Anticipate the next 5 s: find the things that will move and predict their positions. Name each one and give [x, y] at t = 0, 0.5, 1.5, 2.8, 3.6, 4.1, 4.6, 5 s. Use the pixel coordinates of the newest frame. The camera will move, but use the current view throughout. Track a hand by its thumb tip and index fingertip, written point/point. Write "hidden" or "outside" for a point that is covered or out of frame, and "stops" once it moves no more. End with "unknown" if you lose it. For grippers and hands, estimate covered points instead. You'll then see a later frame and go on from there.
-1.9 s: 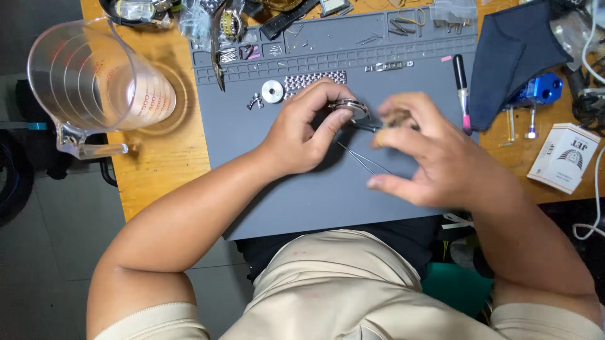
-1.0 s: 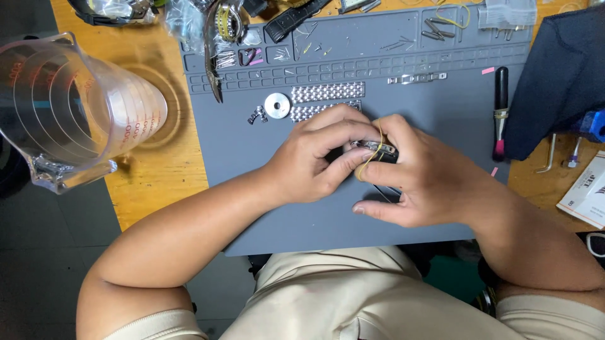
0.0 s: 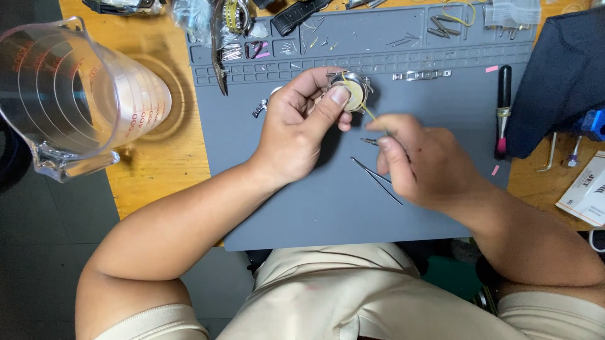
round silver watch case: [349, 93] [364, 122] [366, 105] [363, 99] [370, 117] [373, 120] [383, 153] [386, 153]
yellow rubber band: [365, 108] [378, 125] [367, 120] [364, 111] [371, 123] [374, 123] [408, 144] [404, 134]
left hand: [342, 94]/[348, 81] [365, 125]/[371, 110] [361, 111]/[361, 87] [352, 101]/[354, 77] [357, 112]/[366, 93] [361, 118]/[372, 98] [379, 152]/[394, 136] [384, 153]/[399, 134]
right hand: [388, 142]/[373, 127] [384, 146]/[379, 140] [385, 157]/[379, 165] [372, 144]/[376, 167] [390, 131]/[400, 154] [397, 126]/[412, 152] [431, 102]/[456, 135] [416, 159]/[417, 135]

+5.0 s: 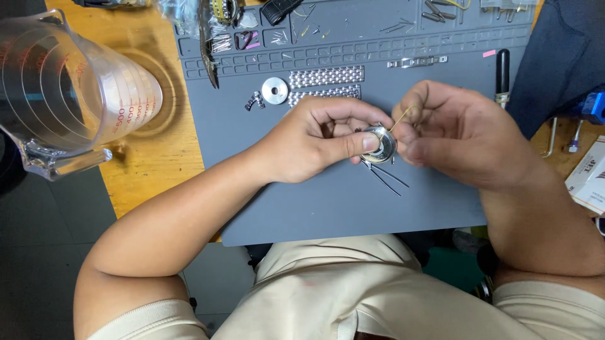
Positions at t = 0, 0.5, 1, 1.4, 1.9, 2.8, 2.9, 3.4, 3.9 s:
round silver watch case: [377, 144] [374, 136] [393, 119] [398, 109] [398, 104] [377, 128] [383, 132] [383, 127] [369, 107]
yellow rubber band: [395, 125] [395, 130] [404, 113] [407, 107] [405, 105] [400, 119] [404, 119] [398, 115] [371, 118]
left hand: [375, 145]/[391, 125] [373, 144]/[388, 120] [370, 137]/[376, 127] [369, 132]/[372, 137] [369, 127]/[372, 118] [371, 133]/[360, 143] [374, 137]/[365, 147] [374, 129]/[358, 150] [361, 111]/[329, 140]
right hand: [408, 150]/[409, 125] [389, 146]/[417, 132] [408, 118]/[453, 119] [414, 107]/[456, 115] [414, 99]/[462, 111] [441, 89]/[452, 118] [441, 88]/[450, 113] [439, 96]/[434, 115] [376, 149]/[370, 141]

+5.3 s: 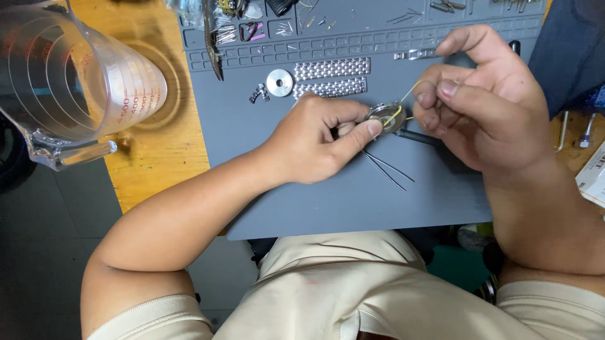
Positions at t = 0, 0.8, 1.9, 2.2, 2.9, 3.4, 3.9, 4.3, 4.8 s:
round silver watch case: [387, 117] [372, 100] [364, 92] [381, 127] [382, 113] [377, 120] [363, 105] [362, 105] [376, 128]
yellow rubber band: [399, 107] [381, 98] [363, 92] [388, 123] [393, 114] [387, 120] [358, 112] [355, 113] [374, 122]
left hand: [377, 124]/[351, 145] [364, 105]/[340, 136] [348, 91]/[329, 123] [369, 126]/[352, 153] [377, 125]/[372, 114] [381, 134]/[377, 128] [352, 106]/[361, 118] [350, 109]/[354, 118] [363, 131]/[376, 134]
right hand: [445, 86]/[445, 51] [406, 138]/[412, 114] [375, 133]/[359, 123] [429, 118]/[410, 102] [394, 119]/[398, 113] [388, 126]/[390, 116] [418, 135]/[397, 103] [423, 139]/[424, 157] [446, 100]/[419, 62]

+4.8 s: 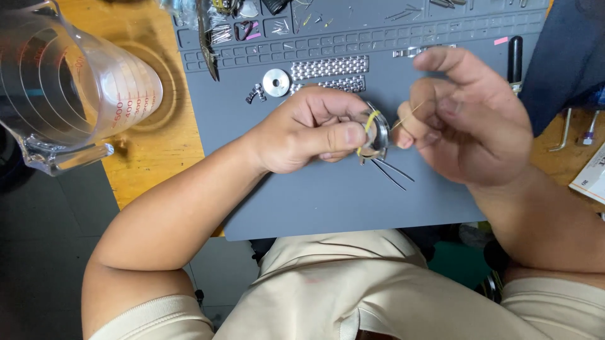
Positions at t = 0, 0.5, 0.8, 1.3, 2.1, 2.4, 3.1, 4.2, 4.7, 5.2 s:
round silver watch case: [374, 132] [378, 119] [369, 105] [362, 84] [355, 76] [361, 89] [368, 103] [352, 77] [377, 126] [376, 119]
yellow rubber band: [372, 127] [390, 101] [385, 94] [360, 93] [353, 87] [358, 90] [359, 110] [348, 84] [383, 113] [388, 106]
left hand: [361, 136]/[375, 138] [376, 123]/[385, 121] [372, 110]/[365, 123] [357, 86]/[339, 113] [348, 79]/[352, 96] [352, 91]/[355, 113] [353, 103]/[352, 128] [344, 78]/[342, 95] [367, 130]/[383, 121] [372, 124]/[382, 97]
right hand: [446, 103]/[418, 65] [471, 129]/[462, 36] [445, 146]/[443, 80] [380, 177]/[381, 163] [366, 161]/[366, 148] [376, 133]/[388, 123] [401, 174]/[410, 155] [348, 171]/[338, 134] [447, 102]/[438, 76] [443, 112]/[447, 69]

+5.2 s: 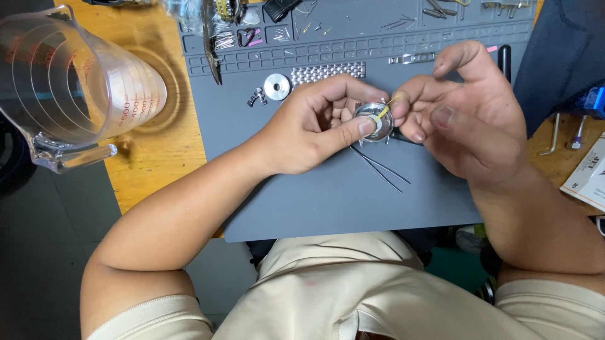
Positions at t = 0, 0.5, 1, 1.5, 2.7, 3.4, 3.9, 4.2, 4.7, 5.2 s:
round silver watch case: [374, 122] [363, 118] [363, 109] [361, 97] [373, 133] [376, 123] [373, 121] [376, 122] [379, 147] [370, 130]
yellow rubber band: [386, 110] [377, 115] [377, 107] [375, 97] [377, 129] [385, 115] [383, 110] [385, 116] [370, 159] [370, 133]
left hand: [370, 126]/[380, 101] [369, 123]/[377, 113] [360, 114]/[368, 95] [357, 101]/[366, 83] [378, 163]/[399, 104] [379, 148]/[390, 113] [377, 140]/[383, 114] [379, 139]/[386, 120] [385, 142]/[383, 153] [376, 104]/[367, 128]
right hand: [437, 115]/[440, 75] [410, 132]/[421, 118] [399, 140]/[407, 127] [391, 131]/[399, 106] [417, 144]/[405, 109] [454, 128]/[436, 108] [437, 131]/[428, 107] [411, 136]/[420, 128] [394, 163]/[382, 158] [401, 157]/[391, 147]

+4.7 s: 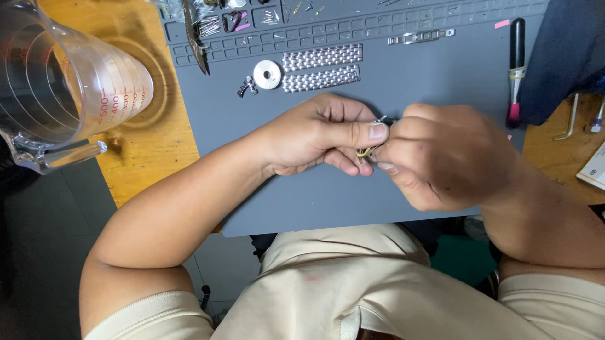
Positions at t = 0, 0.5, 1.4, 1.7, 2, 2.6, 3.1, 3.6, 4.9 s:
round silver watch case: [374, 140] [364, 121] [360, 104] [359, 122] [358, 116] [361, 106] [359, 97] [363, 105] [370, 145]
yellow rubber band: [365, 152] [364, 125] [370, 117] [368, 135] [371, 127] [369, 120] [363, 109] [366, 117] [370, 150]
left hand: [381, 134]/[380, 145] [369, 93]/[361, 119] [372, 100]/[360, 129] [372, 121]/[346, 146] [369, 113]/[370, 132] [364, 104]/[366, 118] [355, 94]/[358, 111] [362, 101]/[365, 119] [380, 151]/[363, 151]
right hand: [391, 156]/[378, 151] [397, 151]/[386, 140] [402, 131]/[399, 108] [394, 143]/[385, 127] [401, 136]/[389, 111] [409, 135]/[397, 105] [408, 136]/[397, 104] [402, 130]/[398, 102] [364, 130]/[381, 135]

